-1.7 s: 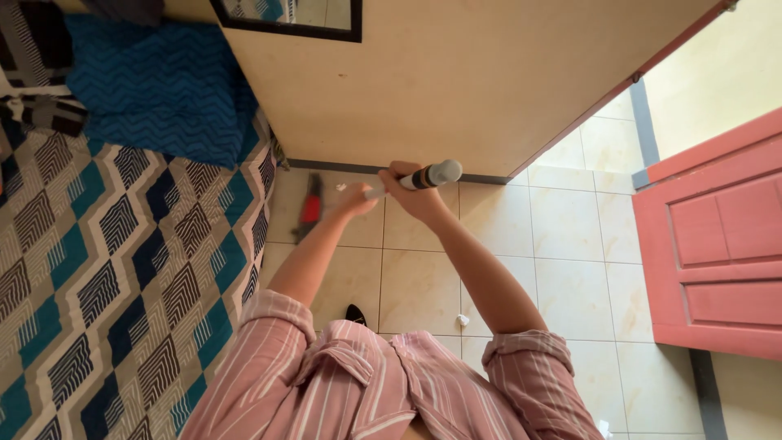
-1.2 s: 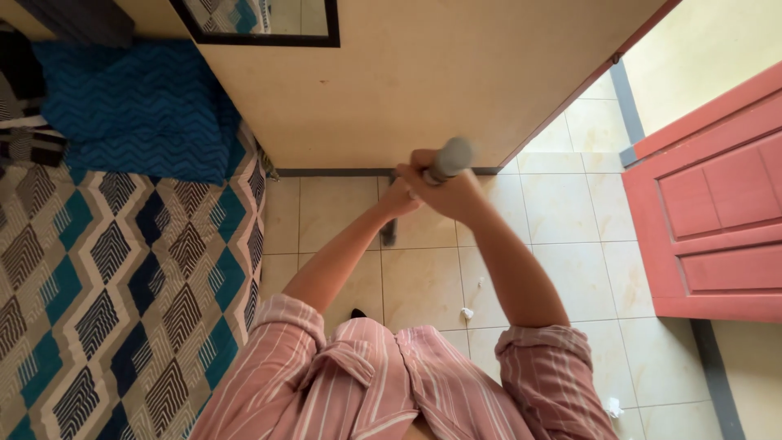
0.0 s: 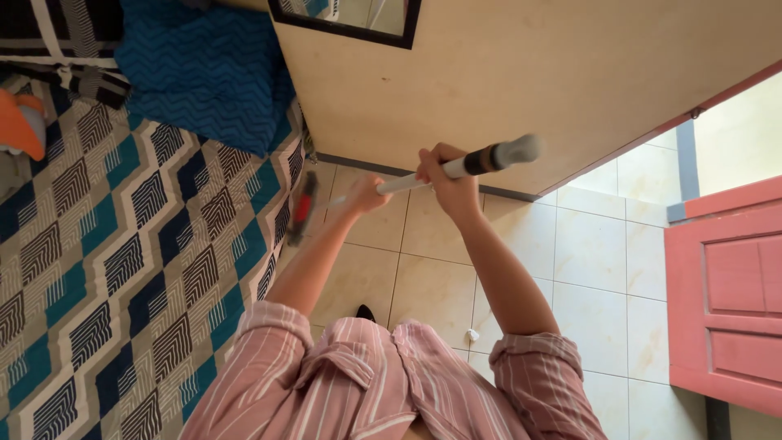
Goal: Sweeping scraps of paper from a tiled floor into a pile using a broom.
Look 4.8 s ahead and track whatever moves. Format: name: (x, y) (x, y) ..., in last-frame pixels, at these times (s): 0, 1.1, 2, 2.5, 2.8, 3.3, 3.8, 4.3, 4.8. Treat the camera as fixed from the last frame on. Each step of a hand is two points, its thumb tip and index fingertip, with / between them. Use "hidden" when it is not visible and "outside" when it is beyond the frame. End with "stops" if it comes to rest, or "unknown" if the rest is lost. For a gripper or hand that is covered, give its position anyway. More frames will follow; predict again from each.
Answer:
broom with white handle and red head: (379, 189) (377, 206) (398, 201) (355, 206) (390, 205) (444, 212) (412, 212) (498, 213) (448, 201)
left hand: (392, 192)/(383, 197) (383, 210)/(381, 212) (409, 205)/(403, 209) (363, 209)/(364, 211) (399, 209)/(396, 213) (452, 214)/(443, 220) (416, 215)/(413, 218) (501, 221)/(502, 219) (449, 207)/(446, 209)
right hand: (423, 151)/(432, 173) (425, 193)/(429, 205) (451, 176)/(455, 194) (386, 201)/(393, 210) (417, 193)/(426, 207) (496, 184)/(504, 206) (454, 195)/(460, 209) (521, 194)/(536, 210) (523, 173)/(530, 181)

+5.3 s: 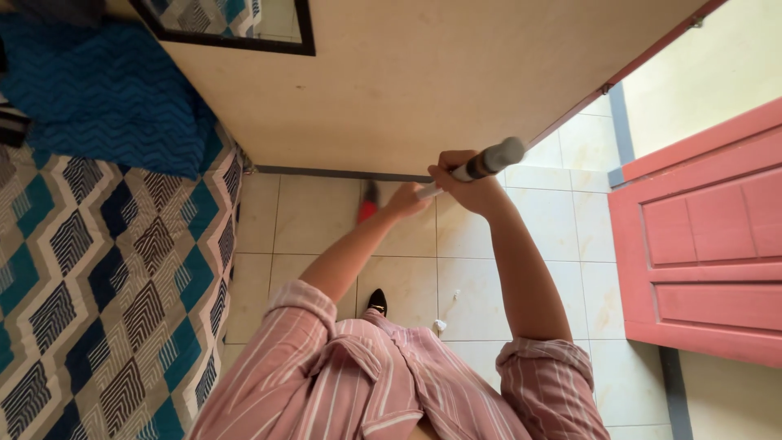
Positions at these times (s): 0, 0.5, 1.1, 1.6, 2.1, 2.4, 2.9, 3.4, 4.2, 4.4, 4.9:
broom with white handle and red head: (419, 194) (442, 193) (326, 214) (357, 223) (361, 230) (368, 232) (286, 213) (339, 222) (363, 213) (346, 208) (402, 218)
left hand: (431, 199)/(427, 199) (459, 195)/(447, 197) (339, 210)/(336, 217) (377, 218)/(374, 220) (391, 217)/(392, 205) (398, 225)/(394, 231) (308, 206)/(307, 212) (362, 214)/(359, 216) (375, 215)/(373, 218) (358, 208)/(351, 214) (408, 229)/(402, 228)
right hand: (429, 169)/(442, 181) (454, 151)/(477, 165) (355, 181)/(363, 193) (353, 198)/(372, 212) (332, 224)/(352, 226) (355, 205)/(380, 222) (292, 181)/(307, 195) (323, 199)/(342, 213) (427, 179)/(427, 199) (389, 187)/(393, 201) (429, 199)/(434, 217)

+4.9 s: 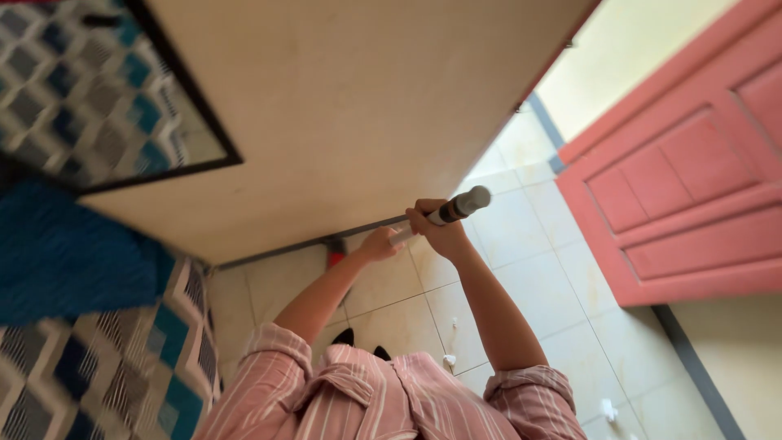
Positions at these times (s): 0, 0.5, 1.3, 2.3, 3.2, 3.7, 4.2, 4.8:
broom with white handle and red head: (392, 238) (443, 249) (444, 212) (546, 210) (513, 211) (567, 216) (527, 248) (642, 299)
left hand: (403, 247)/(396, 248) (461, 251)/(462, 239) (443, 222)/(440, 226) (539, 227)/(529, 231) (531, 218)/(522, 220) (559, 231)/(549, 233) (527, 257)/(525, 260) (623, 326)/(613, 320)
right hand: (407, 211)/(418, 226) (441, 228)/(454, 238) (478, 179)/(482, 194) (636, 184)/(640, 203) (504, 198)/(515, 209) (629, 164)/(638, 177) (535, 231)/(552, 244) (770, 295)/(781, 316)

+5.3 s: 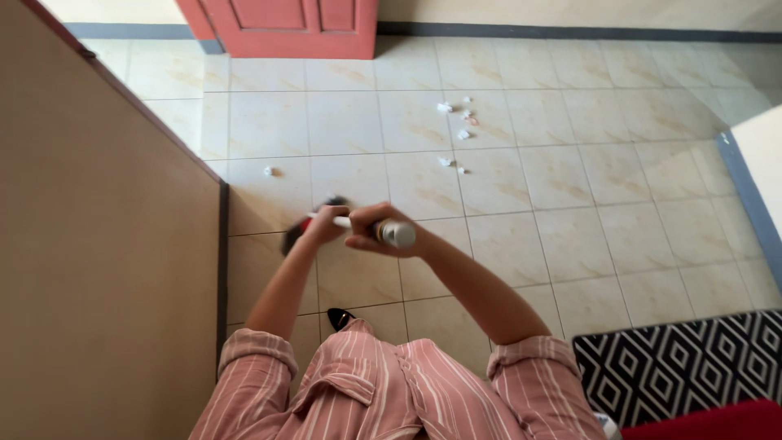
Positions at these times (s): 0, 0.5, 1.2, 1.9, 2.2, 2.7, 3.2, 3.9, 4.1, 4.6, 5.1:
broom with white handle and red head: (336, 221) (444, 219) (500, 254) (445, 209) (569, 276) (503, 265) (402, 223) (581, 278) (549, 274) (457, 235) (484, 225)
left hand: (355, 224)/(356, 215) (445, 220)/(455, 215) (493, 258)/(493, 256) (437, 217)/(441, 214) (558, 286)/(559, 282) (493, 273)/(495, 271) (400, 225)/(397, 226) (566, 288)/(560, 286) (541, 281)/(541, 275) (446, 240)/(451, 238) (473, 232)/(476, 228)
right hand: (349, 241)/(371, 237) (655, 270)/(619, 250) (579, 254)/(590, 266) (559, 225)/(558, 235) outside (559, 259)/(573, 270) (467, 245)/(479, 251) (661, 253)/(672, 262) (590, 254)/(603, 265) (515, 248)/(528, 256) (621, 256)/(622, 263)

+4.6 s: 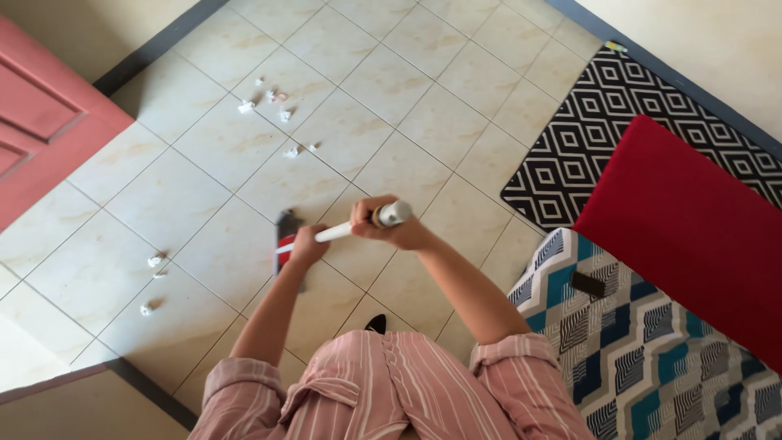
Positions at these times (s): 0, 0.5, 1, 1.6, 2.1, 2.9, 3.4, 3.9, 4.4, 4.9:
broom with white handle and red head: (319, 237) (337, 210) (439, 204) (288, 228) (392, 169) (331, 178) (326, 160) (441, 139) (361, 158) (308, 158)
left hand: (328, 236)/(332, 231) (347, 212)/(348, 206) (452, 200)/(452, 195) (307, 218)/(308, 215) (401, 173)/(401, 168) (345, 176)/(346, 172) (336, 160)/(338, 155) (451, 139)/(448, 138) (374, 158)/(375, 157) (320, 156)/(321, 155)
right hand: (352, 233)/(370, 231) (447, 175)/(453, 180) (442, 188)/(457, 191) (329, 230)/(349, 223) (526, 83)/(540, 110) (365, 160)/(388, 154) (431, 99)/(442, 109) (462, 91)/(475, 95) (391, 129)/(416, 129) (407, 85)/(418, 90)

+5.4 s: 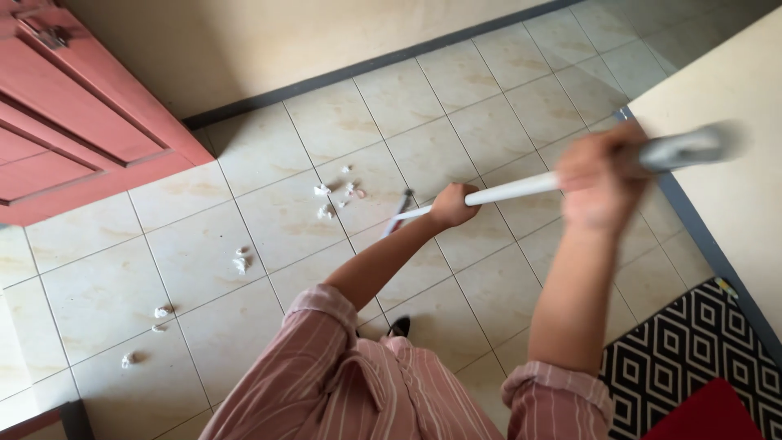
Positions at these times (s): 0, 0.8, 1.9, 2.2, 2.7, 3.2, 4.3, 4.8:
broom with white handle and red head: (467, 200) (310, 195) (330, 186) (257, 205) (356, 143) (339, 154) (339, 107) (278, 150)
twisted white paper scrap: (241, 263) (203, 227) outside stops
large crumpled white paper scrap: (321, 191) (228, 178) (142, 194) stops
white and pink scrap: (353, 189) (211, 191) (90, 211) stops
left hand: (476, 202)/(475, 203) (321, 198)/(323, 198) (350, 189)/(352, 190) (280, 205)/(282, 207) (380, 149)/(380, 148) (364, 150)/(359, 155) (370, 118)/(365, 122) (308, 149)/(307, 150)
right hand: (595, 143)/(600, 152) (366, 146)/(378, 150) (340, 131)/(358, 133) (291, 147)/(307, 148) (440, 25)/(453, 44) (318, 82)/(336, 87) outside (244, 102)/(265, 97)

